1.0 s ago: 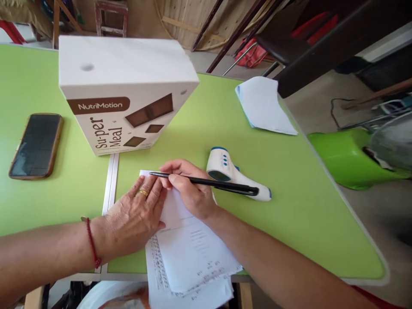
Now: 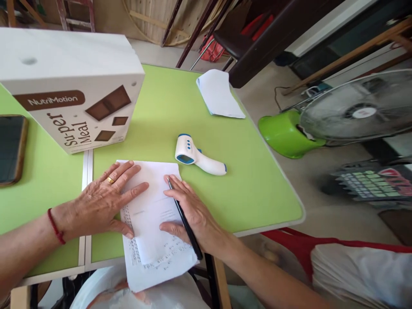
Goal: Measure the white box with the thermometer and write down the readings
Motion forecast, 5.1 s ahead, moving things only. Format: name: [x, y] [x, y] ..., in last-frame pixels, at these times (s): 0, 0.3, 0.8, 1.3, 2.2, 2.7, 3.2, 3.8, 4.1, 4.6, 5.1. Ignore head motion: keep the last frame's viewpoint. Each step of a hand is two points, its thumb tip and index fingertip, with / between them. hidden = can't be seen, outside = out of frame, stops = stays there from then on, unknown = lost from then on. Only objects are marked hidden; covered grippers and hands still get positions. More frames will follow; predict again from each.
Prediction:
black pen: [184, 219] [183, 222] [168, 164] [170, 164] [159, 172] [158, 172] stops
left hand: [134, 235]/[147, 186] [133, 238]/[146, 189] [140, 236]/[145, 190] [140, 222]/[138, 184] [139, 219]/[129, 179] stops
right hand: [159, 227]/[164, 195] [157, 230]/[161, 200] [139, 159]/[133, 160] [134, 166]/[137, 166] [128, 168]/[133, 174] stops

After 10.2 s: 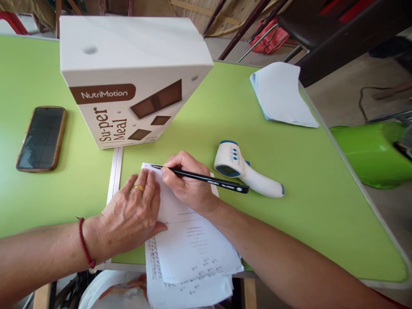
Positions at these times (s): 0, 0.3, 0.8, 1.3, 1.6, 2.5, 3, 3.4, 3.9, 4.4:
white NutriMotion Super Meal box: [131, 86] [131, 86] [131, 86] [131, 86] [131, 86] [131, 86] [127, 97] [150, 117] [182, 162] [183, 163]
white and blue infrared thermometer: [245, 171] [245, 171] [245, 171] [245, 171] [245, 171] [245, 171] [245, 171] [245, 171] [234, 163] hidden
black pen: [200, 178] [201, 178] [200, 177] [199, 177] [207, 179] [230, 259] [248, 283] [237, 295] stops
right hand: [163, 166]/[169, 175] [163, 168]/[170, 176] [163, 167]/[169, 175] [162, 167]/[168, 175] [165, 167]/[170, 172] [176, 218]/[173, 208] [181, 211]/[176, 203] [211, 196]/[191, 186] [228, 173]/[226, 160] unknown

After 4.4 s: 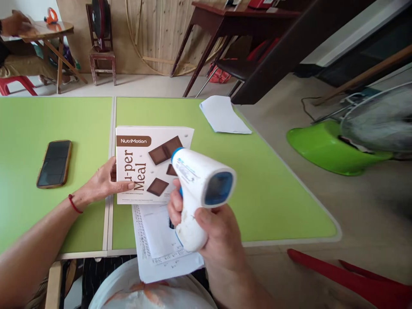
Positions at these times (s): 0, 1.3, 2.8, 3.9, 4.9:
white NutriMotion Super Meal box: [151, 166] [150, 164] [135, 132] [148, 130] [148, 130]
white and blue infrared thermometer: [197, 193] [171, 187] [178, 158] [175, 162] [175, 162]
black pen: [171, 220] [171, 220] [171, 220] [184, 165] [165, 177]
left hand: [137, 186]/[132, 164] [136, 188]/[132, 169] [125, 156]/[117, 139] [141, 205]/[148, 198] [139, 202]/[146, 199]
right hand: [194, 205]/[177, 195] [164, 198]/[157, 199] [176, 167]/[176, 153] [163, 167]/[161, 167] [145, 176]/[148, 181]

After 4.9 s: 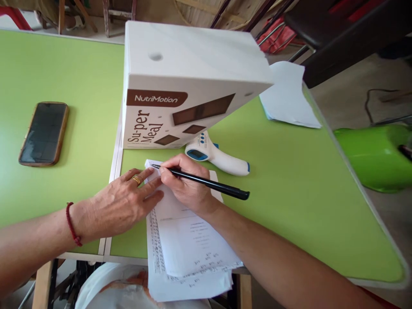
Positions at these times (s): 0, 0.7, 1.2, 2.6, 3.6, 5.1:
black pen: [201, 180] [198, 180] [200, 180] [201, 181] [204, 180] [226, 196]
right hand: [162, 167]/[165, 174] [160, 167]/[163, 175] [162, 166]/[165, 174] [162, 166]/[167, 175] [164, 166]/[168, 174] [180, 168]/[178, 172]

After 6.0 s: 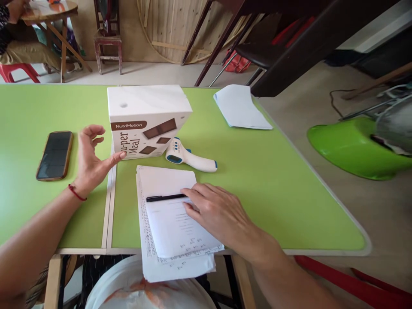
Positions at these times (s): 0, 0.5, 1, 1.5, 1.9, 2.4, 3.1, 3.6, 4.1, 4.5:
white NutriMotion Super Meal box: [147, 123] [147, 124] [157, 140] [156, 145] [160, 148] [165, 142] [160, 157] [160, 155] [160, 152] [159, 150]
white and blue infrared thermometer: [188, 157] [184, 156] [272, 129] [200, 177] [186, 175] [191, 171] [194, 183] [192, 183] [191, 188] [198, 196]
left hand: [126, 156]/[103, 129] [132, 155]/[121, 136] [139, 166]/[132, 151] [140, 172]/[134, 156] [139, 176]/[132, 159] [143, 178]/[139, 159] [149, 182]/[150, 158] [149, 183]/[145, 160] unknown
right hand: [191, 197]/[184, 197] [185, 164]/[187, 155] [241, 146]/[233, 142] [186, 194]/[174, 180] [171, 185]/[166, 173] [175, 186]/[170, 179] [179, 177]/[177, 184] [175, 184]/[179, 189] [178, 195]/[178, 183] [186, 204]/[190, 191]

